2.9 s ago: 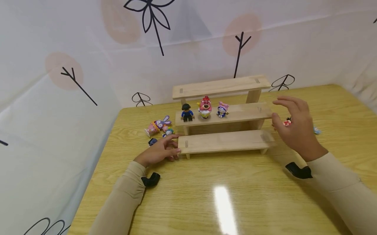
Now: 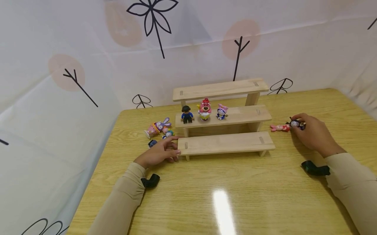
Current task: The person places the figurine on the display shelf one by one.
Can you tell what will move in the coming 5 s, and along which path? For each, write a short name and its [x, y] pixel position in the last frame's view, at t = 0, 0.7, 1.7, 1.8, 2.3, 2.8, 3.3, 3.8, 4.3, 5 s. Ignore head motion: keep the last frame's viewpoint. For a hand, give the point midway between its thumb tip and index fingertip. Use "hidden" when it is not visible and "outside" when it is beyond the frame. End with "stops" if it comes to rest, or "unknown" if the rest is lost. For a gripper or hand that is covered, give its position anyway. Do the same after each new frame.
figurine in dark gray hood: [296, 123] [296, 117] [277, 115] [274, 115] [260, 114] [246, 110] [242, 110] stops
right hand: [298, 122] [300, 116] [282, 115] [279, 115] [265, 114] [252, 110] [249, 111] [255, 112] [285, 111] [292, 119]

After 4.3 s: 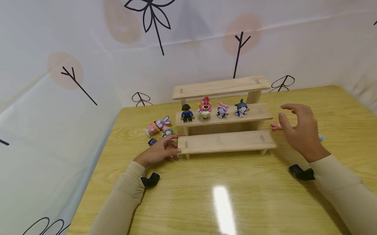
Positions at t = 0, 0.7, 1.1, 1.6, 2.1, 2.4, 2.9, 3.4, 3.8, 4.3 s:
pink Piglet figurine: [278, 127] [278, 127] [281, 127] [279, 131] [280, 133] [280, 132] [281, 125] [285, 109] [271, 104] [258, 104]
right hand: [288, 110] [294, 118] [289, 125] [285, 130] [283, 134] [282, 132] [285, 125] [289, 110] [275, 103] [263, 103]

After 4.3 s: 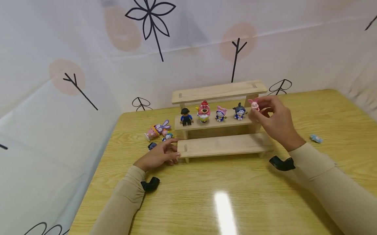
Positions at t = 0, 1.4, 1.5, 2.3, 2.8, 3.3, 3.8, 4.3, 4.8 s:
small light blue figurine: [316, 139] [316, 139] [316, 139] [316, 139] [313, 138] [307, 137] [288, 142] [275, 142] [274, 135]
right hand: [260, 106] [276, 113] [280, 116] [318, 125] [317, 134] [312, 137] [291, 143] [278, 143] [278, 136]

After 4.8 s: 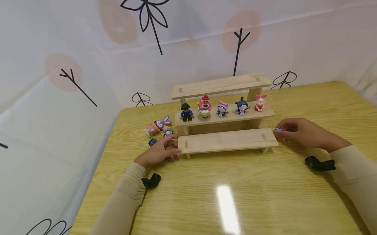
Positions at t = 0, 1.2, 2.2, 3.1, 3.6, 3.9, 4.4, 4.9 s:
small light blue figurine: [278, 131] [264, 133] stops
left hand: [186, 142] [186, 142] [186, 143] [180, 132] [161, 117] [163, 121] stops
right hand: [282, 132] [270, 133] [283, 127] [281, 142] stops

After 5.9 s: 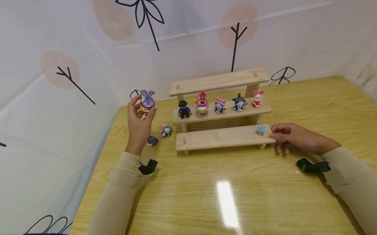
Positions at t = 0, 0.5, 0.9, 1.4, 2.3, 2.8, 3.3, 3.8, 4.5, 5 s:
purple rabbit cup figurine: [148, 104] [161, 106] [194, 117] [222, 117] [244, 127] stops
left hand: [153, 101] [171, 104] [204, 116] [232, 118] [257, 128] [257, 129] [257, 129] [259, 129] [233, 132] [189, 118]

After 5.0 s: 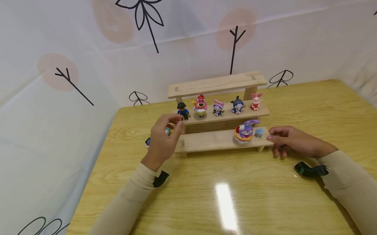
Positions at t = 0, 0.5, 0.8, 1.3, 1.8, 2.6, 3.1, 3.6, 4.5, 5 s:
figurine in teal horned hat: [167, 131] [167, 131] [167, 131] [166, 132] [165, 132] [161, 119] [159, 111] [173, 114] [214, 127] [222, 134]
left hand: [187, 120] [163, 113] [165, 119] [172, 128] [173, 129] [167, 116] [164, 108] [178, 113] [218, 128] [226, 136]

